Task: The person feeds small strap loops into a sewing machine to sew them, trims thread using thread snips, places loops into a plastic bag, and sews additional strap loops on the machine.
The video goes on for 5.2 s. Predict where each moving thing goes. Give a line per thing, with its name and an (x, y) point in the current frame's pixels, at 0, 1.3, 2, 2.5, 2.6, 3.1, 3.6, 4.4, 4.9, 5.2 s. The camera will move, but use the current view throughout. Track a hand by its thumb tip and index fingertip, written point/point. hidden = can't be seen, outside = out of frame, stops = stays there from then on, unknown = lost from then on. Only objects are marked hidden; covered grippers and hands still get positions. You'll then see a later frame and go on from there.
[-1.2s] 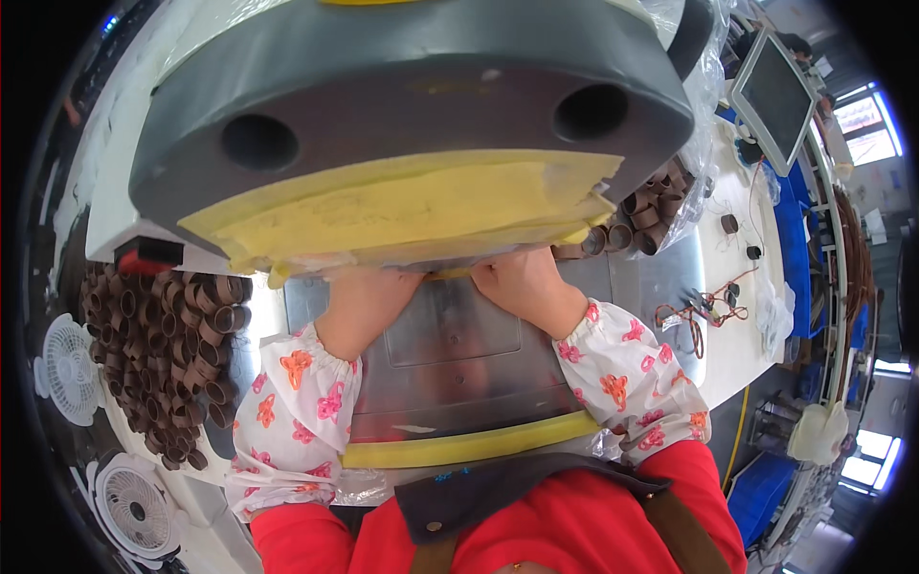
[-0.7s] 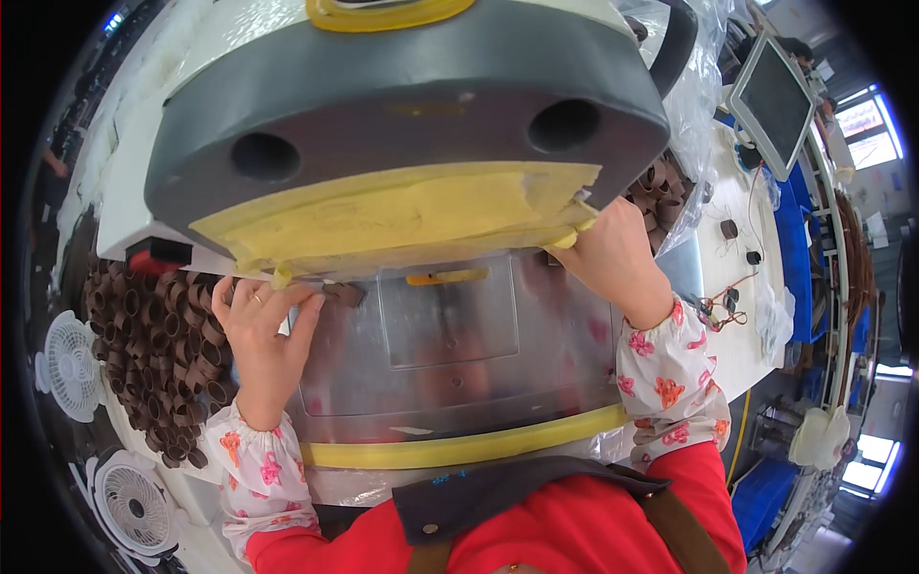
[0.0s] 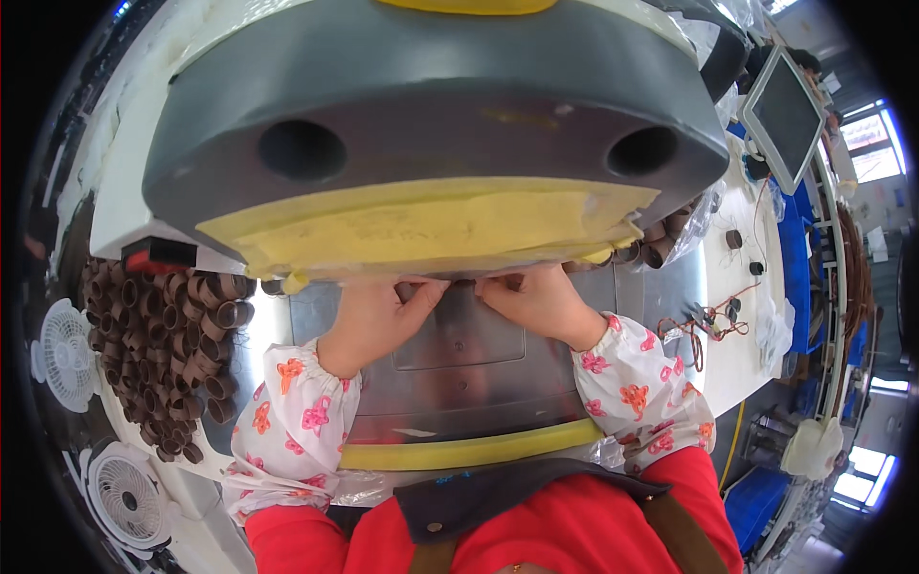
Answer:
brown strap loop: (462, 284) hidden hidden hidden hidden (449, 284) (435, 288) hidden hidden hidden
left hand: (438, 283)/(435, 273) (421, 253)/(424, 232) (420, 258)/(424, 236) (427, 260)/(430, 243) (432, 258)/(433, 239) (455, 301)/(448, 288) (424, 279)/(426, 264) (420, 258)/(425, 240) stops
right hand: (479, 286)/(475, 253) (482, 257)/(469, 233) (479, 257)/(479, 241) (478, 254)/(480, 243) (477, 253)/(481, 245) (465, 287)/(468, 275) (461, 307)/(456, 289) (489, 257)/(471, 240) (486, 261)/(472, 239) (485, 260)/(491, 250)

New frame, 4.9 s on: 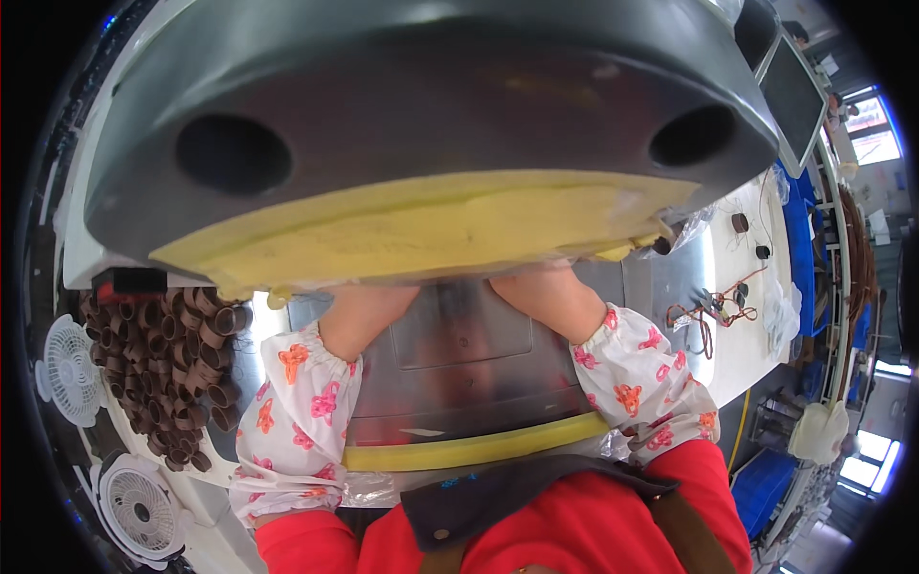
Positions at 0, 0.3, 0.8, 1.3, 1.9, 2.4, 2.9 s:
brown strap loop: hidden hidden hidden hidden (548, 261) (464, 279) (462, 281)
left hand: (420, 254)/(425, 234) (417, 248)/(424, 228) (412, 255)/(419, 235) (427, 261)/(424, 240) (344, 297)/(339, 281) (418, 267)/(421, 260) (436, 279)/(438, 273)
right hand: (489, 252)/(473, 230) (488, 252)/(493, 242) (482, 251)/(483, 237) (480, 251)/(485, 244) (557, 276)/(553, 257) (483, 274)/(476, 242) (484, 270)/(478, 251)

